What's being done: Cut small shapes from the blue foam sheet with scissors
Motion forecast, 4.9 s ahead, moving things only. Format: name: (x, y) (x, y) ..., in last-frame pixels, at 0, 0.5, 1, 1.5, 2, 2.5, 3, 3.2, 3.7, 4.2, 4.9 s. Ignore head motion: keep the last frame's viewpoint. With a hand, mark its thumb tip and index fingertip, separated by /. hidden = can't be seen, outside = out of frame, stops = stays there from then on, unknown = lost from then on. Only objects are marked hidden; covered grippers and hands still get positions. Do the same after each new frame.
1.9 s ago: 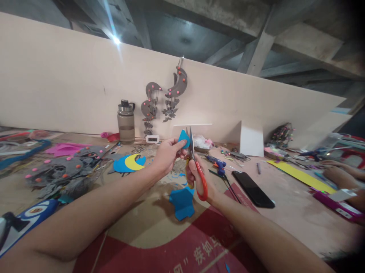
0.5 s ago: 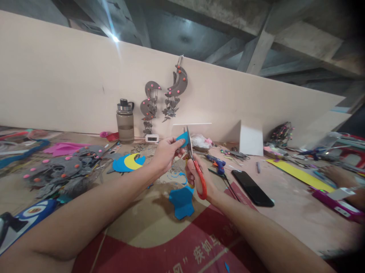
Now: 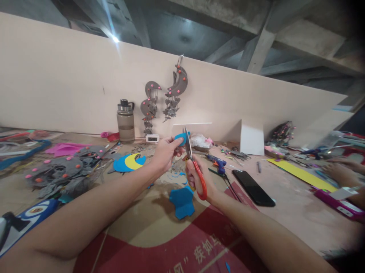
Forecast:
small blue foam piece: (182, 139) (179, 137) (181, 141) (181, 141) (179, 139) (179, 139) (178, 139) (179, 139) (180, 141) (180, 142) (164, 137)
left hand: (186, 139)/(182, 141) (184, 136)/(181, 139) (187, 140)/(184, 143) (186, 140)/(182, 142) (185, 139)/(181, 141) (184, 139)/(180, 142) (183, 140)/(179, 142) (184, 141)/(179, 142) (185, 145)/(177, 145) (185, 145)/(177, 145) (168, 138)/(166, 139)
right hand: (185, 160)/(187, 165) (184, 160)/(187, 166) (186, 159)/(185, 162) (186, 159)/(186, 163) (185, 161)/(187, 165) (185, 160)/(188, 166) (186, 158)/(186, 166) (186, 158)/(188, 163) (185, 158)/(190, 166) (183, 159)/(188, 164) (183, 169)/(189, 168)

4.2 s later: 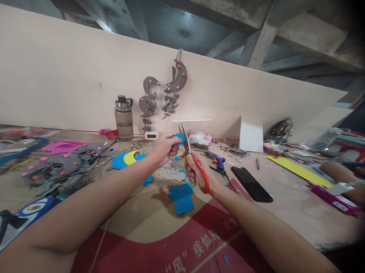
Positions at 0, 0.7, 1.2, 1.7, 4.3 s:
red-handled scissors: (192, 156) (190, 164) (189, 169) (197, 158) (197, 157)
small blue foam piece: (179, 139) (163, 134) (173, 145) (178, 158) (176, 151)
left hand: (184, 142)/(176, 142) (167, 135)/(165, 136) (177, 147)/(175, 148) (182, 159)/(178, 162) (179, 151)/(175, 156)
right hand: (183, 156)/(187, 161) (183, 166)/(189, 165) (184, 167)/(188, 166) (188, 156)/(189, 158) (191, 164)/(189, 156)

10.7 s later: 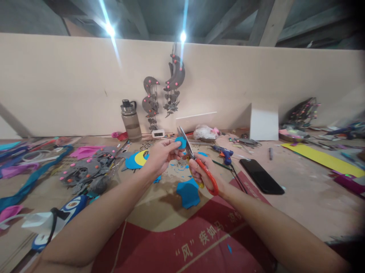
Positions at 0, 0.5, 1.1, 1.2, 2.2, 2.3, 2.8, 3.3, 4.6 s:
small blue foam piece: (180, 143) (171, 138) (175, 143) (175, 143) (175, 144) (175, 144) (175, 144) (175, 144) (180, 145)
left hand: (185, 143)/(180, 146) (176, 139)/(170, 139) (179, 144)/(174, 145) (179, 145)/(174, 146) (179, 145)/(175, 146) (179, 145)/(175, 146) (179, 145)/(175, 146) (180, 145)/(175, 146) (185, 147)/(178, 150)
right hand: (188, 160)/(192, 165) (189, 157)/(187, 158) (186, 162)/(184, 165) (186, 163)/(184, 165) (186, 164)/(183, 166) (186, 164)/(183, 166) (185, 165)/(185, 167) (184, 167)/(185, 165) (187, 162)/(186, 164)

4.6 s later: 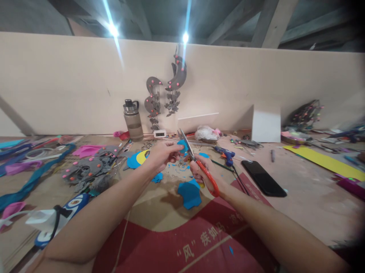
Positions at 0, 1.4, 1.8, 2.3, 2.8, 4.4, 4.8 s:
small blue foam piece: (182, 146) (177, 142) (178, 143) (177, 143) (179, 144) (174, 139) (178, 143)
left hand: (187, 147)/(180, 151) (180, 146)/(176, 147) (181, 146)/(177, 147) (181, 146)/(178, 147) (181, 143)/(177, 145) (178, 143)/(173, 142) (179, 146)/(175, 147)

